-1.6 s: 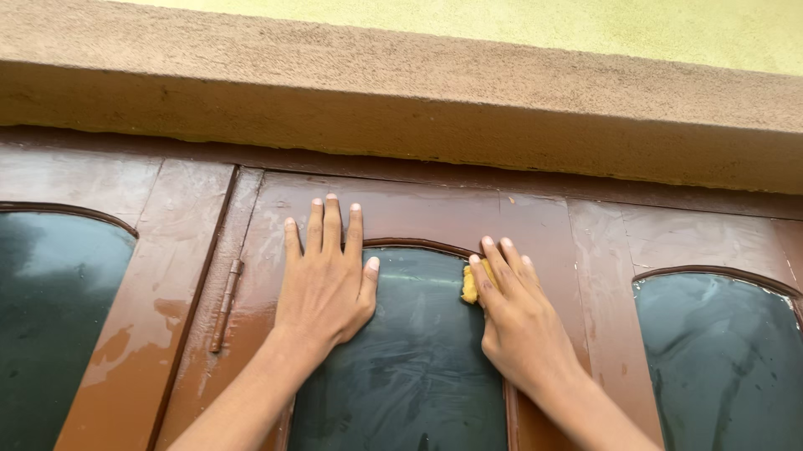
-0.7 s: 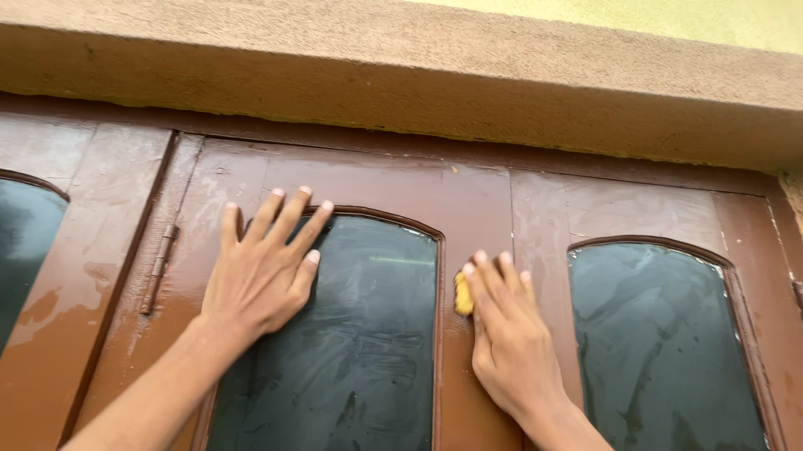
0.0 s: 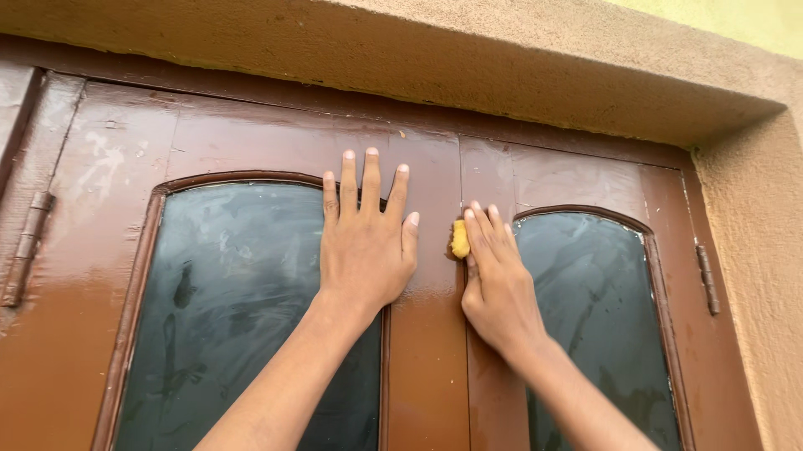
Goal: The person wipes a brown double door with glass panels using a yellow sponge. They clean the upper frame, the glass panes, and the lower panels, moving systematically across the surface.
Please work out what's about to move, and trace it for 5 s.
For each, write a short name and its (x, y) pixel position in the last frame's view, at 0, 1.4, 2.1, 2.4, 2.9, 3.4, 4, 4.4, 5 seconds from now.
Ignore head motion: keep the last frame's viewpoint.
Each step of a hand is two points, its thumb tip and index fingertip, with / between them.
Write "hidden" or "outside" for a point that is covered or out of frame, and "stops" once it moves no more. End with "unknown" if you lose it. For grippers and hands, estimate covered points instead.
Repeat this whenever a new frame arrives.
yellow sponge: (460, 238) (486, 154) (489, 259) (493, 312) (499, 367) (503, 434) outside outside outside
left hand: (414, 218)/(399, 166) (426, 219)/(423, 191) (435, 270)/(429, 215) (431, 297)/(412, 241) (440, 361)/(417, 303) (442, 409)/(413, 349) outside/(419, 410) outside outside
right hand: (480, 259)/(472, 207) (492, 172)/(495, 133) (499, 275)/(491, 236) (509, 322)/(490, 288) (517, 378)/(496, 339) (519, 441)/(497, 399) outside outside outside

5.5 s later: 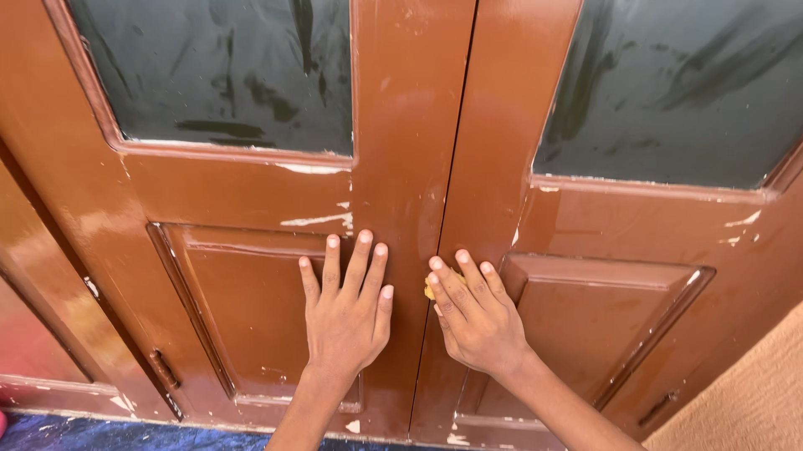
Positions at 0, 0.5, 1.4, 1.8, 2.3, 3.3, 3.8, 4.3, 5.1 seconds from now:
yellow sponge: (434, 287) (427, 336) hidden hidden hidden (602, 406) (711, 276) outside (660, 192)
left hand: (384, 288)/(378, 247) (379, 359)/(382, 328) (377, 431)/(382, 387) outside/(378, 407) (418, 436)/(418, 390) (477, 349)/(464, 308) (521, 266)/(523, 212) (587, 180)/(588, 100) (504, 165)/(560, 101)
right hand: (445, 300)/(436, 271) (439, 349)/(424, 329) (427, 449)/(405, 426) outside/(403, 437) outside/(443, 446) (617, 420)/(585, 406) (715, 291)/(749, 258) outside (630, 215)/(696, 177)

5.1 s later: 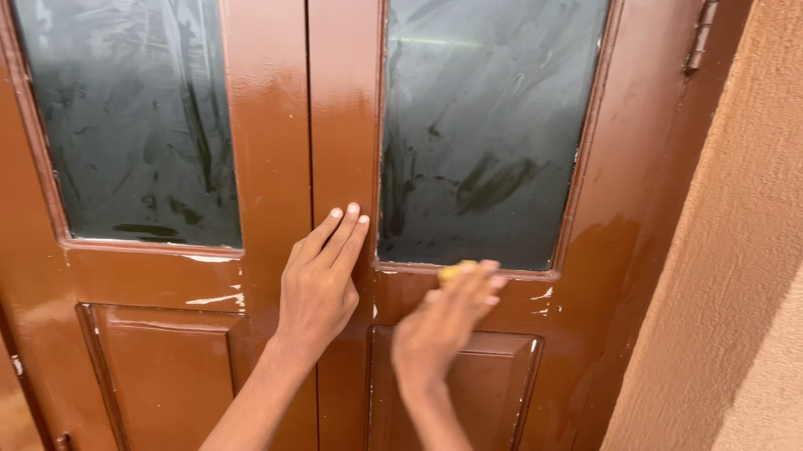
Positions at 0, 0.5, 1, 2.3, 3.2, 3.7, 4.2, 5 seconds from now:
yellow sponge: (454, 274) (558, 282) (357, 296) (367, 377) outside outside outside (377, 373)
left hand: (332, 256)/(358, 215) (328, 254)/(321, 210) (299, 270)/(302, 227) (318, 401)/(343, 357) outside/(341, 413) outside/(375, 423) (400, 447)/(400, 400) (349, 342)/(352, 310)
right hand: (439, 291)/(473, 264) (547, 297)/(584, 270) (368, 317)/(375, 284) (365, 398)/(364, 372) outside outside outside (380, 395)/(383, 374)

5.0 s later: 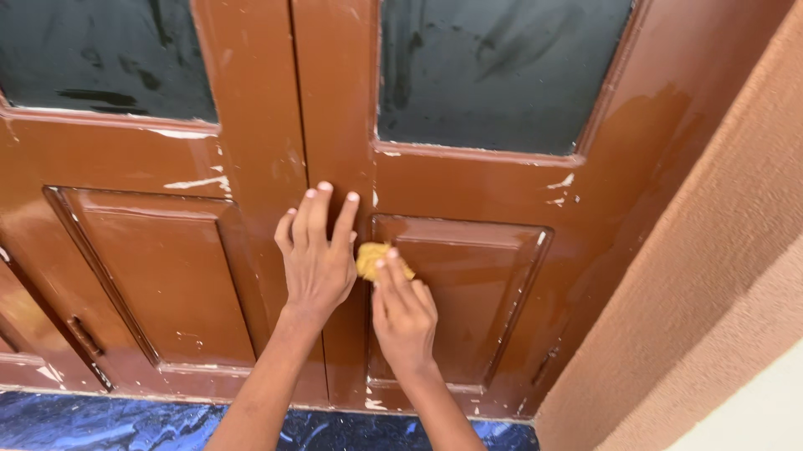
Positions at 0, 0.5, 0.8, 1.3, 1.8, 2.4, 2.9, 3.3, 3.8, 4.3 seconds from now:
yellow sponge: (378, 262) (453, 248) (458, 235) (385, 235) (427, 239) (453, 271) (480, 287) (364, 308) (421, 310) (462, 332)
left hand: (348, 231)/(350, 197) (315, 232)/(343, 204) (314, 234)/(341, 202) (324, 230)/(324, 191) (323, 229)/(323, 192) (325, 229)/(324, 193) (323, 231)/(323, 194) (325, 238)/(324, 204) (327, 241)/(324, 209) (323, 321)/(320, 289)
right hand: (381, 283)/(384, 262) (446, 260)/(465, 238) (463, 250)/(467, 229) (397, 249)/(396, 232) (417, 258)/(436, 235) (445, 295)/(465, 260) (482, 306)/(485, 279) (379, 325)/(370, 305) (409, 327)/(425, 310) (456, 338)/(471, 326)

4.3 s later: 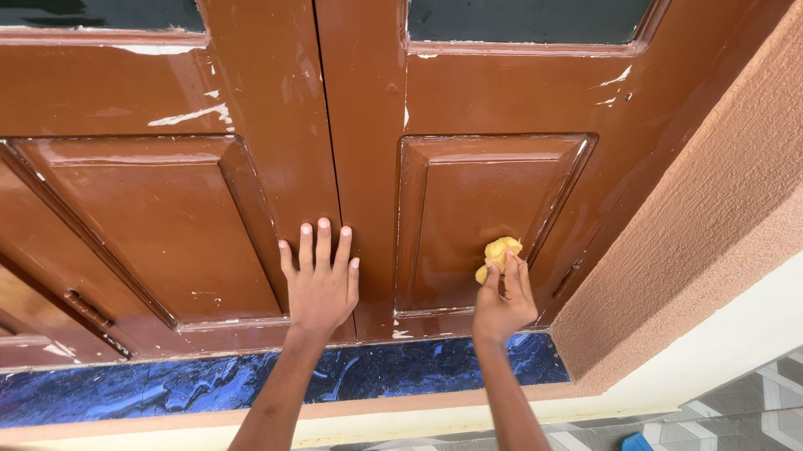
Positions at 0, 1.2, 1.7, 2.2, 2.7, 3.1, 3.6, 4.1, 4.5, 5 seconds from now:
yellow sponge: (499, 254) (483, 272) (460, 284) (496, 298) (412, 307) (514, 289) (565, 205) (647, 141) (637, 173) (652, 81)
left hand: (353, 260)/(347, 228) (365, 308)/(370, 247) (377, 308)/(370, 245) (378, 288)/(367, 246) (376, 302)/(368, 251) (383, 300)/(368, 252) (439, 221)/(430, 177) (483, 162)/(481, 110) (511, 133)/(502, 80) (478, 73)/(474, 52)
right hand: (494, 261)/(509, 247) (481, 278)/(488, 266) (456, 292)/(464, 282) (492, 298)/(498, 293) (412, 314)/(418, 306) (503, 290)/(515, 285) (555, 212)/(570, 201) (635, 148)/(665, 132) (623, 183)/(650, 161) (636, 103)/(669, 71)

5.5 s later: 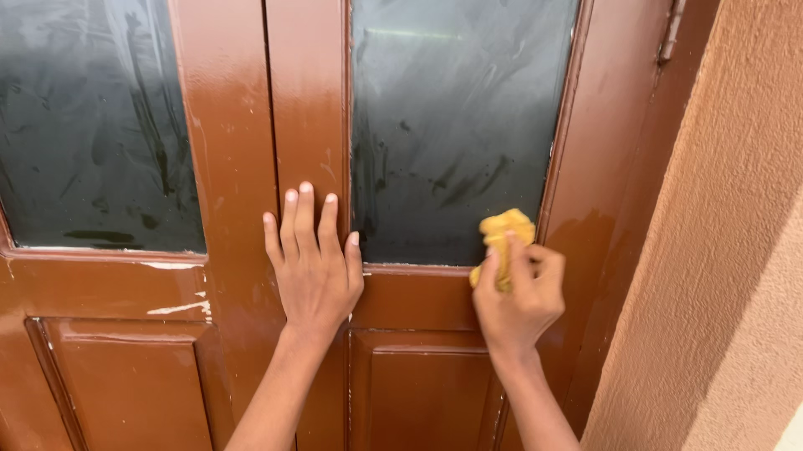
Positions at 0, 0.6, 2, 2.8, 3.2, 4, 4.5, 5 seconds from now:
yellow sponge: (506, 237) (386, 212) (352, 227) (516, 193) (511, 66) (394, 115) outside (354, 38)
left hand: (351, 234)/(329, 197) (328, 136)/(322, 124) (306, 157)/(295, 109) (313, 173)/(308, 138) (326, 47)/outside (314, 10)/outside (288, 13)/outside (276, 15)/outside
right hand: (488, 253)/(506, 231) (397, 227)/(400, 204) (340, 254)/(354, 232) (518, 209)/(522, 199) (514, 90)/(523, 57) (404, 134)/(387, 109) (413, 30)/outside (394, 82)/(371, 6)

